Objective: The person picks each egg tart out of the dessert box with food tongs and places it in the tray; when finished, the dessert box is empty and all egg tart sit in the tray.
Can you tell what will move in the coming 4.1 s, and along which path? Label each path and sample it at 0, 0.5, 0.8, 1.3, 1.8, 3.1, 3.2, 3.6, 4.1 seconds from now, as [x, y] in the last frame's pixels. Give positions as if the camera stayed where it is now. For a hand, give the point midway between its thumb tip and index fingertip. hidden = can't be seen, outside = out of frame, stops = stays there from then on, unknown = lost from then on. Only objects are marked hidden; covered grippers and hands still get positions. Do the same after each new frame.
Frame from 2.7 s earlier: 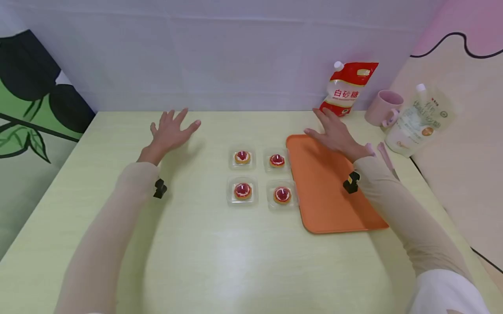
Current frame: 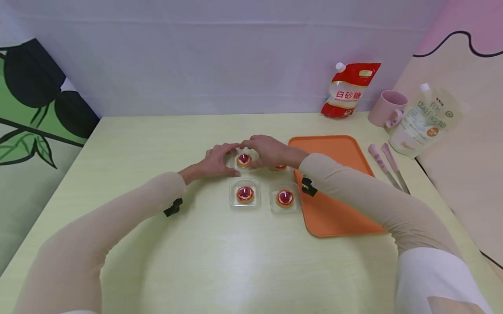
clear plastic dome lid: [244, 159] [245, 158] [244, 158] [244, 158] [244, 157] [244, 153] [243, 152] [247, 149] [251, 144]
right hand: [237, 158] [236, 159] [236, 160] [236, 160] [235, 158] [234, 157] [233, 156] [240, 151] [245, 146]

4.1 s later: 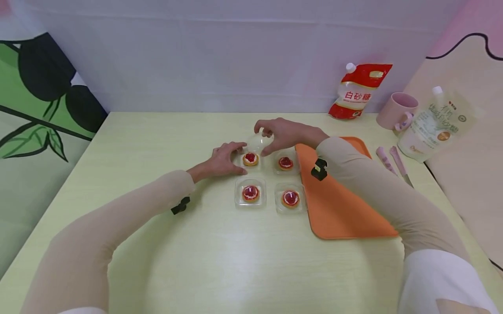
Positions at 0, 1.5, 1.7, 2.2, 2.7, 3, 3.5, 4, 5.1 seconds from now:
clear plastic dome lid: [259, 143] [247, 123] [246, 122] [243, 118] [237, 111] [236, 121] [236, 129] [236, 129] hidden
left hand: [240, 158] [238, 122] [237, 122] [230, 115] [222, 111] [218, 115] [220, 126] [218, 126] [251, 135]
right hand: [252, 145] [244, 122] [243, 119] [242, 111] [240, 105] [236, 110] [237, 124] [238, 124] [277, 131]

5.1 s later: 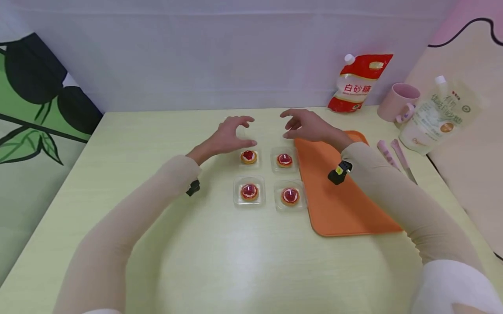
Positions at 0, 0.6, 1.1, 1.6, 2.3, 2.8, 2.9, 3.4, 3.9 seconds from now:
left hand: [248, 132] [271, 156] stops
right hand: [275, 128] [282, 151] [281, 158] [282, 158] [281, 160] [280, 159] stops

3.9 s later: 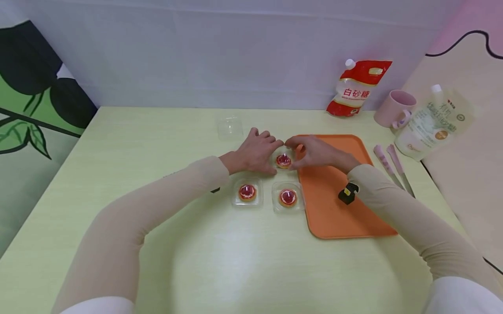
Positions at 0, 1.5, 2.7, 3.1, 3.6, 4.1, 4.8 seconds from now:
clear plastic dome lid: [284, 156] [298, 127] [282, 115] [281, 117] [279, 126] [278, 130] [276, 130]
left hand: [273, 158] [274, 146] [269, 102] [263, 108] [262, 121] [259, 124] [251, 106]
right hand: [280, 156] [293, 129] [285, 103] [282, 107] [281, 119] [277, 123] [286, 114]

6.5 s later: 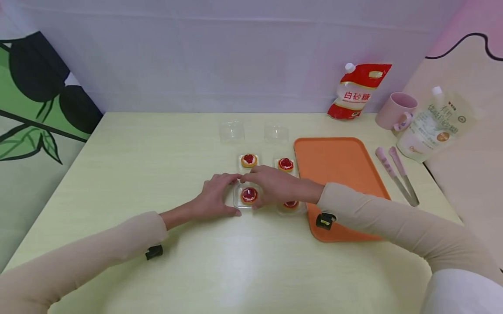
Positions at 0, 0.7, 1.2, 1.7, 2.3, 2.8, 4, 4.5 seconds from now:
clear plastic dome lid: [249, 195] [250, 195] [249, 193] [249, 193] [249, 191] [251, 187] [253, 181] [251, 160]
right hand: [239, 195] [239, 195] [242, 197] [241, 197] [238, 194] [238, 191] [247, 182] [243, 163]

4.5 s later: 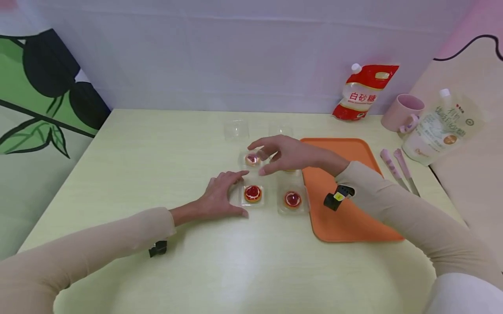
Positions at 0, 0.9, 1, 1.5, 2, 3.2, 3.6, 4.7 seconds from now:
clear plastic dome lid: [255, 159] [243, 137] [242, 136] [229, 131] [219, 132] [210, 146] stops
left hand: [242, 192] [229, 133] [229, 131] [213, 123] [201, 126] [193, 143] [192, 140] [232, 152]
right hand: [247, 162] [241, 130] [240, 129] [233, 125] [221, 126] [212, 141] [215, 139] [268, 129]

